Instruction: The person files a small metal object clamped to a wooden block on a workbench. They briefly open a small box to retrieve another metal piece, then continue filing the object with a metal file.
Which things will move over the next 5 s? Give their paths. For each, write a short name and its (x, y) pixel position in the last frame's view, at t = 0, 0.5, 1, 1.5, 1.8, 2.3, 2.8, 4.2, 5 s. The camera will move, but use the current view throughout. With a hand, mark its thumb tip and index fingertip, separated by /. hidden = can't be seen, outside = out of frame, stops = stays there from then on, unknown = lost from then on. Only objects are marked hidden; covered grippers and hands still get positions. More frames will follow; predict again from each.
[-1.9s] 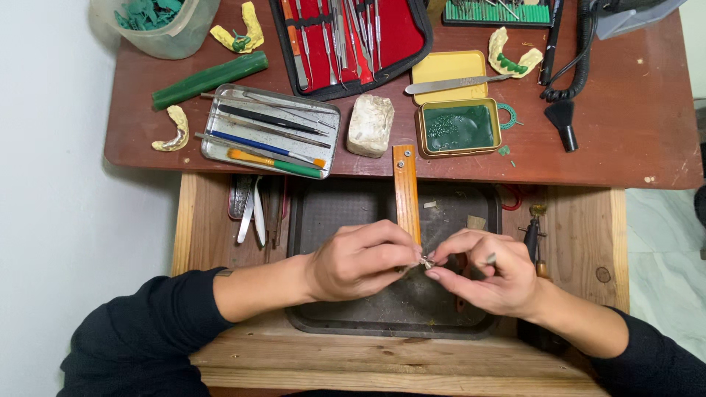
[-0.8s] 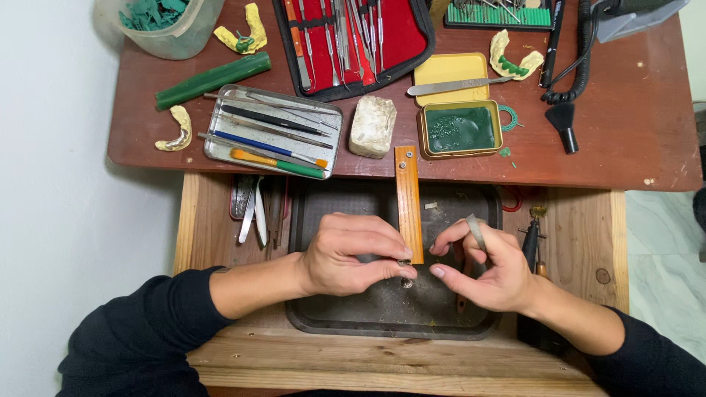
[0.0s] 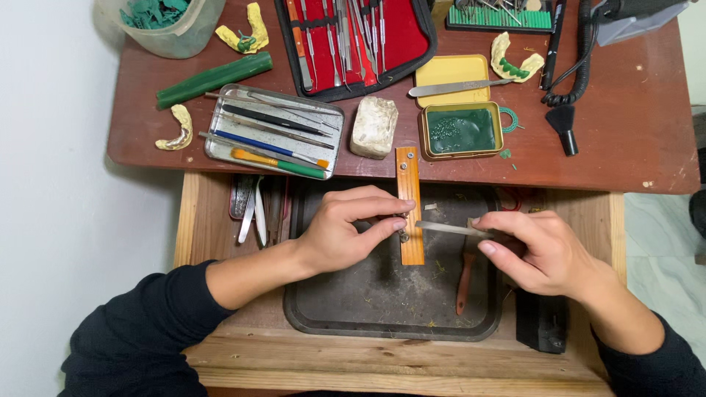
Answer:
flat metal hand file: (458, 229) (463, 232) (439, 229) (427, 231) (427, 231) (435, 235) (438, 233) (431, 230) (423, 232)
left hand: (402, 219)/(409, 202) (404, 247)/(405, 225) (407, 250)/(409, 247) (405, 244)/(413, 242) (403, 250)/(415, 246) (404, 251)/(408, 248) (387, 251)/(407, 250) (387, 261)/(403, 256) (403, 260)/(408, 259)
right hand: (486, 246)/(481, 222) (493, 244)/(488, 226) (468, 244)/(460, 234) (457, 245)/(447, 239) (458, 245)/(450, 239) (466, 248)/(459, 243) (470, 247)/(459, 241) (459, 247)/(451, 240) (452, 251)/(443, 245)

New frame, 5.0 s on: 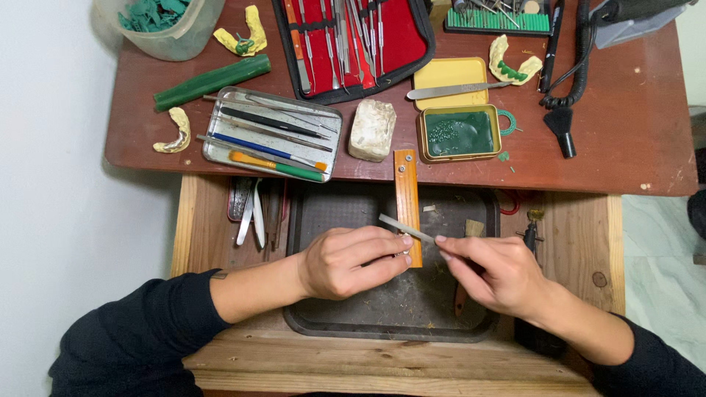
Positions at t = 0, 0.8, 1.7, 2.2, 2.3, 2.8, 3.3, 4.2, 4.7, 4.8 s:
flat metal hand file: (420, 236) (427, 230) (413, 234) (422, 235) (418, 233) (421, 231) (449, 217) (434, 267) (432, 270) (427, 269)
left hand: (400, 265)/(405, 263) (403, 277)/(416, 267) (398, 270)/(415, 266) (400, 263)/(413, 263) (400, 266)/(412, 263) (390, 274)/(409, 265) (398, 251)/(397, 256) (395, 250)/(401, 241) (385, 249)/(400, 249) (394, 243)/(400, 252)
right hand: (450, 255)/(440, 248) (457, 249)/(445, 241) (446, 252)/(436, 246) (452, 251)/(443, 245) (446, 251)/(437, 245) (449, 248)/(440, 241) (476, 232)/(468, 225) (470, 274)/(458, 261) (468, 276)/(459, 268) (462, 271)/(451, 270)

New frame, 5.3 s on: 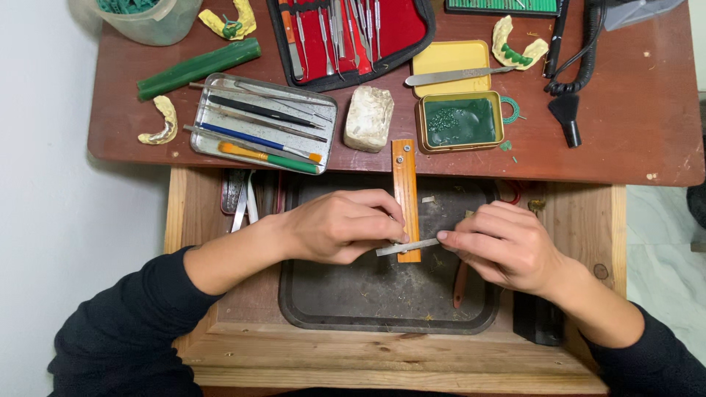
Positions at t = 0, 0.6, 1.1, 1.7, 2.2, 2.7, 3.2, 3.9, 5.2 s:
flat metal hand file: (420, 244) (414, 246) (422, 248) (415, 249) (422, 253) (421, 252) (410, 243) (424, 255) (430, 233)
left hand: (396, 234)/(408, 242) (394, 233)/(416, 235) (395, 235)/(415, 235) (394, 237)/(412, 237) (394, 241)/(411, 230) (395, 243)/(411, 229) (395, 240)/(413, 226) (397, 244)/(415, 222) (398, 245)/(408, 218)

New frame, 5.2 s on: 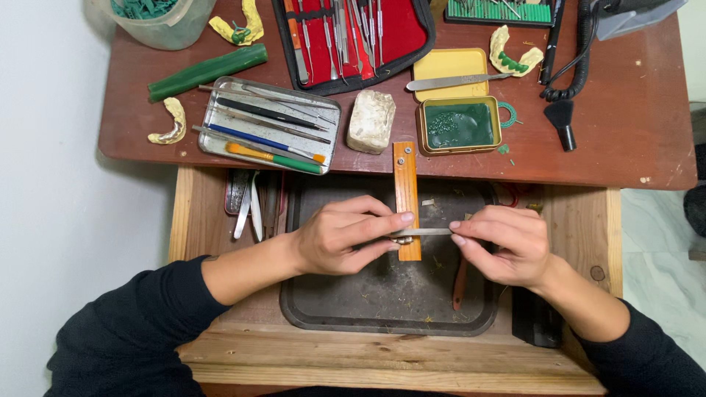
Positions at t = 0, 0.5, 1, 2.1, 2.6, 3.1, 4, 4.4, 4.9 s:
left hand: (400, 242)/(410, 215) (406, 251)/(407, 194) (409, 257)/(409, 225) (410, 258)/(407, 230) (410, 259)/(406, 229) (411, 260)/(409, 230) (412, 260)/(411, 231) (411, 260)/(408, 233) (415, 260)/(415, 232)

